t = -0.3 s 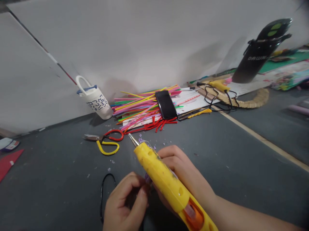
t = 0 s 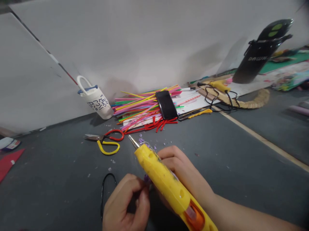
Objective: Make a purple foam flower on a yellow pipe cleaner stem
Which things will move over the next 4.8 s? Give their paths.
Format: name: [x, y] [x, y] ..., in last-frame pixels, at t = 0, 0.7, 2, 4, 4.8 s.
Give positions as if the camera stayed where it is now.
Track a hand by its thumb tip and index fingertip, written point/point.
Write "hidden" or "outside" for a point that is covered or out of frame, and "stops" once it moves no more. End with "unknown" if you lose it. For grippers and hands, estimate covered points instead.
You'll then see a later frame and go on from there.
yellow hot glue gun: [174, 190] [174, 191] [175, 187] [178, 187] [182, 177]
purple flower on yellow pipe cleaner stem: [147, 180] [147, 181] [121, 165] [118, 166] [138, 178]
right hand: [154, 182]/[155, 178] [155, 189]/[153, 178] [163, 196]/[155, 188] [169, 193]/[160, 201] [163, 181]/[162, 180]

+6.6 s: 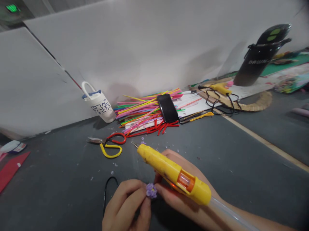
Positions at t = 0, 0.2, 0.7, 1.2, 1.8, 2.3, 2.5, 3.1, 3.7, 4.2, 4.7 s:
yellow hot glue gun: [174, 173] [173, 173] [174, 175] [176, 178] [178, 191] [178, 192] [180, 192] [187, 179] [184, 176] stops
purple flower on yellow pipe cleaner stem: [152, 191] [152, 191] [150, 190] [149, 187] [151, 192] [150, 195] [148, 193] [125, 172] [123, 168] [123, 171] [123, 174]
left hand: [142, 195]/[152, 195] [140, 194]/[151, 196] [145, 194]/[154, 195] [147, 191]/[154, 197] [153, 194]/[159, 199] unknown
right hand: [162, 182]/[161, 181] [159, 185]/[161, 182] [158, 183]/[158, 181] [158, 186]/[158, 182] [157, 188]/[158, 190] [155, 192]/[157, 193] [158, 188]/[157, 190] [164, 191]/[167, 204] [163, 183]/[171, 204] [162, 181]/[170, 202] [161, 184]/[169, 205]

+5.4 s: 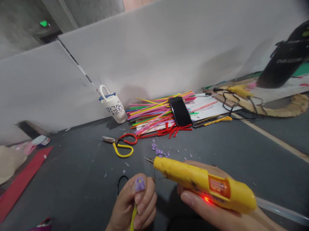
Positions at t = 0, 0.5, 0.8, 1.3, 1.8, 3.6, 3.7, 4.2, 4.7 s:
yellow hot glue gun: [203, 181] [200, 182] [194, 184] [200, 191] [212, 187] hidden [204, 193] [182, 215] [178, 213]
purple flower on yellow pipe cleaner stem: [140, 186] [158, 202] [166, 200] [166, 201] [165, 199] [143, 172] [137, 174] [133, 185] [133, 184]
left hand: [140, 183]/[131, 202] [153, 197]/[156, 208] [162, 199]/[167, 208] [161, 198]/[166, 208] [162, 198]/[167, 207] [146, 178]/[147, 181] [136, 178]/[139, 179] [130, 190]/[136, 187] [133, 186]/[139, 188]
right hand: [181, 189]/[182, 203] [185, 203]/[177, 203] [173, 215]/[166, 198] [173, 207]/[171, 197] [187, 208]/[182, 209] unknown

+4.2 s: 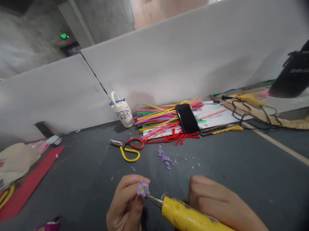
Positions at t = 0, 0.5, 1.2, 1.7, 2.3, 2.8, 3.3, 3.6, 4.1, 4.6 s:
yellow hot glue gun: [196, 221] [191, 219] [198, 214] [198, 214] [198, 213] [183, 187] [176, 173] [175, 184] [177, 188] [177, 188]
purple flower on yellow pipe cleaner stem: [143, 190] [144, 188] [146, 180] [146, 179] [146, 178] [145, 177] [132, 167] [137, 167] [142, 166] [141, 166]
left hand: [140, 194]/[146, 192] [144, 190]/[149, 193] [150, 184]/[150, 192] [151, 182]/[151, 191] [151, 182]/[150, 193] [150, 181]/[149, 187] [134, 168]/[135, 172] [139, 169]/[140, 173] [143, 168]/[146, 174] [143, 168]/[146, 173]
right hand: outside [196, 213]/outside [180, 219]/outside [179, 211]/[201, 228] [179, 205]/[203, 229] unknown

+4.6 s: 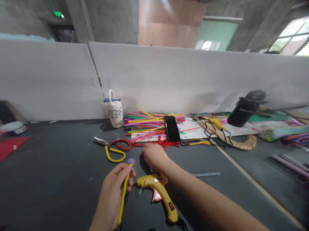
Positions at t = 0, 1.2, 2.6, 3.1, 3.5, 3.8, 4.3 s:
purple flower on yellow pipe cleaner stem: [131, 164] [135, 164] [137, 164] [138, 167] [138, 167] [140, 167] [141, 169]
small purple foam petal: hidden [147, 156] [144, 166] [142, 171] [141, 169] [143, 168] [143, 171]
left hand: [133, 166]/[134, 171] [137, 167]/[138, 170] [139, 167]/[141, 169] [139, 170]/[140, 171] [138, 169]/[139, 171] [141, 171]/[143, 177] [141, 171]/[142, 181]
right hand: [141, 156]/[141, 150] [150, 158]/[147, 158] [147, 165]/[142, 165] [143, 172]/[142, 173] [142, 168]/[143, 170] [147, 163]/[149, 167] [145, 167]/[147, 173]

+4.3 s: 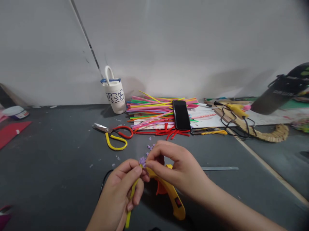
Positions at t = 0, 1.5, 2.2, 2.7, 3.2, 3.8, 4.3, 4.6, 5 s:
purple flower on yellow pipe cleaner stem: [143, 162] [139, 163] [143, 174] [142, 175] [145, 190] [147, 197] [147, 194] [150, 198] [135, 166]
left hand: [142, 165]/[143, 176] [140, 165]/[142, 172] [142, 177]/[143, 179] [142, 180]/[145, 182] [143, 190]/[151, 190] [148, 193]/[149, 197] [148, 193]/[147, 196] unknown
right hand: [148, 161]/[150, 169] [153, 168]/[151, 173] [151, 181]/[146, 183] [155, 178]/[148, 183] [137, 205]/[133, 187] [138, 202]/[140, 202] [138, 204]/[140, 195] [144, 211]/[143, 188] [149, 180]/[137, 154]

